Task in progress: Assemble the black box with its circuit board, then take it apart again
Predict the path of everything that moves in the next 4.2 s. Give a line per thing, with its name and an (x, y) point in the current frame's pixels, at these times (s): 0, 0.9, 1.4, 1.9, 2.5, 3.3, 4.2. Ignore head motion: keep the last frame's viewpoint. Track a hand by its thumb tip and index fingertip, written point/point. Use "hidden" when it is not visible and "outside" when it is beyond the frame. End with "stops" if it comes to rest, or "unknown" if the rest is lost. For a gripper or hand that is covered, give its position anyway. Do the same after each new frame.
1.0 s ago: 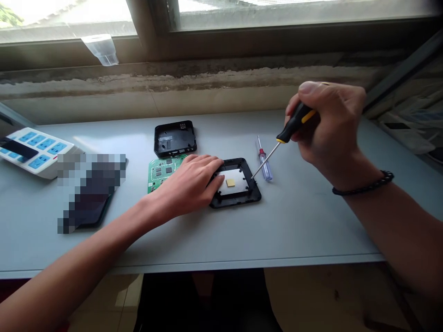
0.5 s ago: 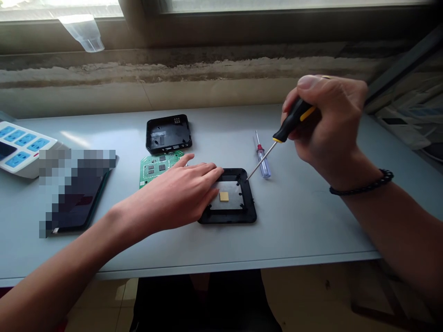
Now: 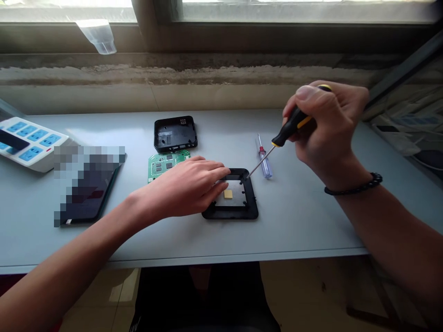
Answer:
black and yellow screwdriver: (285, 133) (279, 136) (275, 139) (280, 140) (281, 138) (278, 142) (262, 142)
left hand: (226, 183)/(223, 182) (219, 181)/(212, 181) (221, 179)/(213, 183) unknown
right hand: (295, 92)/(287, 120) (285, 102)/(279, 125) (281, 107)/(278, 128) (289, 104)/(284, 129) (290, 103)/(283, 129) (286, 110)/(280, 133) (220, 152)/(282, 141)

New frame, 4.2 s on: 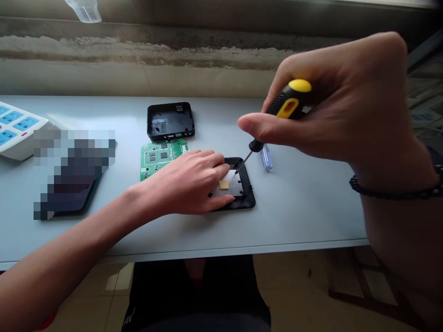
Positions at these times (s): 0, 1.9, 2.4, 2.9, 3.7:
right hand: (221, 136)/(292, 125) (279, 50)/(299, 77) (261, 138)/(281, 121) (239, 134)/(271, 118) unknown

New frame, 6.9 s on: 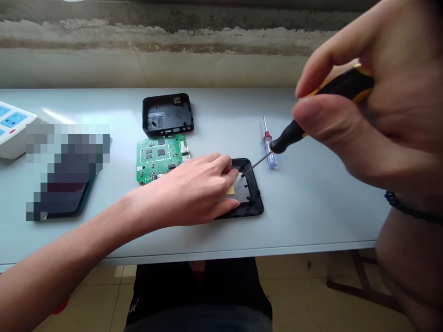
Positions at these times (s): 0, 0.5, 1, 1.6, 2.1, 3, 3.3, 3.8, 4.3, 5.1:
black and yellow screwdriver: (298, 129) (295, 132) (292, 133) (295, 133) (296, 132) (297, 127) (309, 128) (307, 128) (305, 128) (300, 125)
right hand: (303, 105)/(292, 107) (284, 101)/(299, 125) unknown

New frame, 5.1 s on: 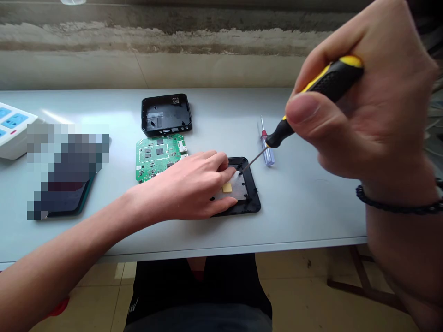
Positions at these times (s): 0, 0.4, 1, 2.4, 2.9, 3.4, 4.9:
black and yellow screwdriver: (291, 122) (301, 122) (300, 123) (334, 111) (357, 114) (280, 149) (270, 152)
left hand: (233, 197)/(225, 182) (233, 198)/(224, 183) (234, 197)/(227, 181) (234, 198)/(233, 178) (234, 199)/(232, 177) (234, 198)/(232, 177) (235, 197)/(222, 182)

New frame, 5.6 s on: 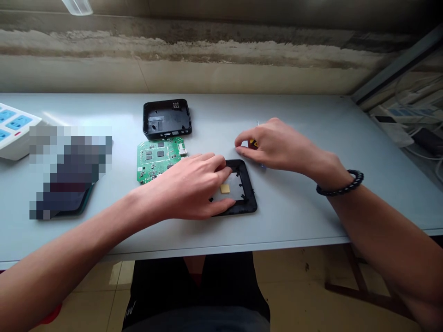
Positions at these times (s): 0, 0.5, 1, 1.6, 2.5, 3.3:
black and yellow screwdriver: (253, 144) (293, 131) (304, 134) (286, 148) stops
right hand: (239, 149)/(240, 154) (270, 124)/(262, 103) (317, 70)/(303, 102) (276, 122)/(305, 144) (253, 137)/(296, 144) (262, 136)/(290, 143)

